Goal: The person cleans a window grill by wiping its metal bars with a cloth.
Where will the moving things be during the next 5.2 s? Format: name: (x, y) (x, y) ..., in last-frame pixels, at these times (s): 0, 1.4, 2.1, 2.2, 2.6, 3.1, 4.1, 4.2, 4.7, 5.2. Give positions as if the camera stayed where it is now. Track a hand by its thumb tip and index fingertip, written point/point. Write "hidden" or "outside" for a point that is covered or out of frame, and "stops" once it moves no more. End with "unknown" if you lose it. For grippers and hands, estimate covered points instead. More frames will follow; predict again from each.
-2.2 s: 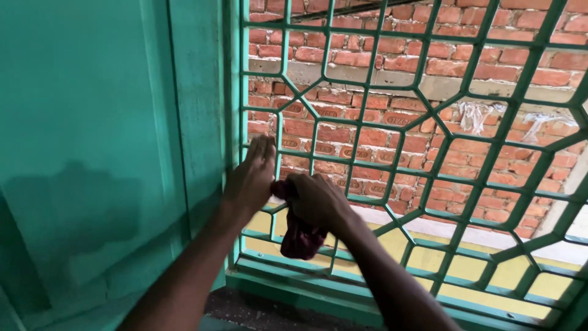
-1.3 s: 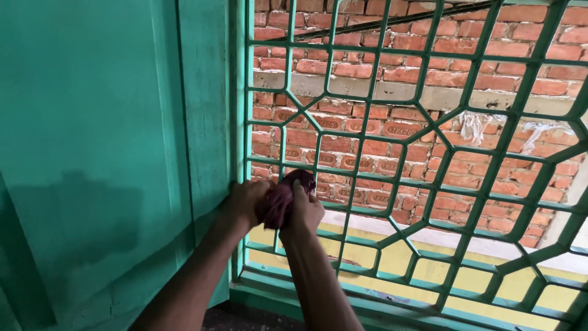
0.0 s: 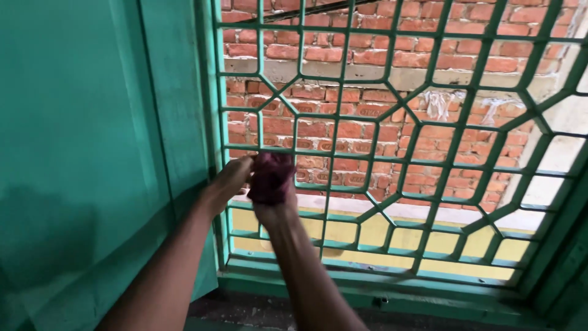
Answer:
maroon cloth: (272, 177) (317, 162) (284, 194) (288, 206) (288, 202) (297, 212) (315, 177) (313, 179) (312, 172) (316, 181)
left hand: (256, 158)/(265, 169) (286, 173)/(289, 164) (267, 155)/(291, 158) (268, 156)/(289, 160) (274, 160)/(298, 171) (289, 164)/(302, 167) (293, 182)/(292, 174) (294, 181)/(292, 179) (295, 179)/(288, 183) (292, 184)/(291, 179)
right hand: (282, 161)/(268, 157) (315, 182)/(322, 169) (302, 174)/(301, 159) (297, 181)/(297, 167) (302, 182)/(300, 163) (293, 179)/(298, 180) (301, 201)/(304, 199) (301, 203)/(305, 193) (307, 199)/(299, 172) (299, 203)/(304, 198)

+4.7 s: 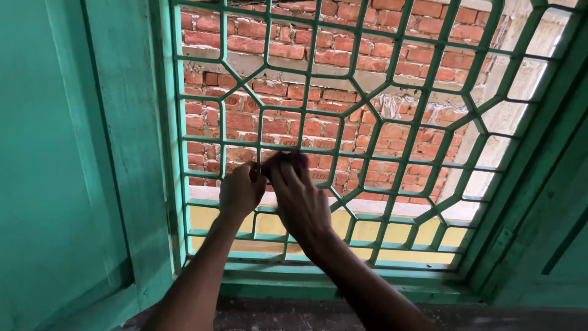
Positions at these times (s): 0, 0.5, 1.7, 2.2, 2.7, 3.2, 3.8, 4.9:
maroon cloth: (287, 164) (288, 173) (254, 190) (279, 157) (283, 190) (282, 153) (286, 176) (297, 179)
left hand: (265, 172)/(258, 175) (262, 176)/(262, 171) (251, 173)/(263, 160) (226, 151)/(246, 158) (236, 163)/(246, 163) (269, 179)/(271, 161) (288, 169)/(287, 159) (300, 174)/(302, 169)
right hand: (281, 191)/(273, 163) (270, 197)/(276, 191) (267, 170)/(265, 162) (286, 152)/(277, 145) (296, 187)/(289, 170) (269, 178)/(275, 155) (345, 173)/(343, 154) (326, 170)/(327, 142)

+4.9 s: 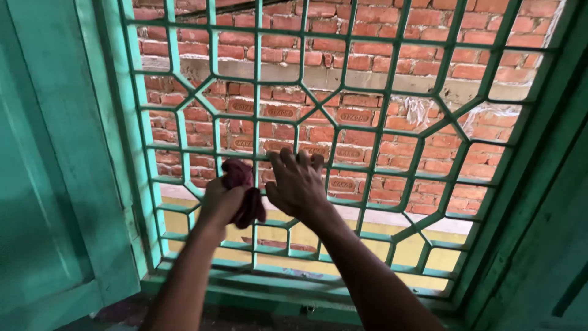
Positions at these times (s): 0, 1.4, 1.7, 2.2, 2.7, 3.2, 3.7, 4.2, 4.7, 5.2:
maroon cloth: (243, 193) (251, 202) (232, 212) (277, 212) (282, 219) (279, 211) (282, 210) (282, 187) (259, 186) (257, 187)
left hand: (247, 188)/(250, 183) (252, 190)/(256, 183) (235, 202)/(229, 185) (242, 214)/(255, 199) (270, 221)/(273, 195) (276, 223)/(268, 195) (280, 236)/(262, 204) (240, 208)/(238, 188) (233, 197)/(245, 192) (232, 196)/(241, 194)
right hand: (271, 183)/(274, 154) (289, 187)/(268, 157) (283, 190)/(269, 157) (262, 218)/(272, 198) (280, 215)/(300, 200) (318, 200)/(320, 187) (281, 200)/(302, 187) (274, 192)/(296, 177) (263, 202)/(256, 175) (250, 175)/(263, 169)

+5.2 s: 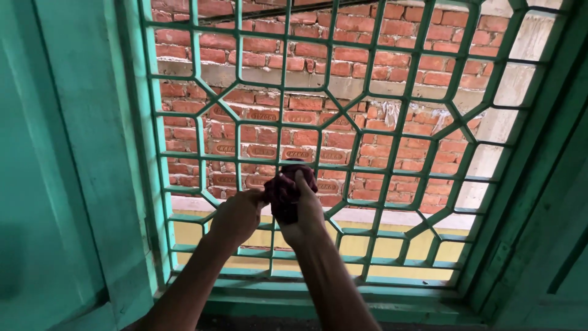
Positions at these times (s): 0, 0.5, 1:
right hand: (282, 180)/(292, 173) (284, 198)/(291, 177) (284, 204)/(280, 180)

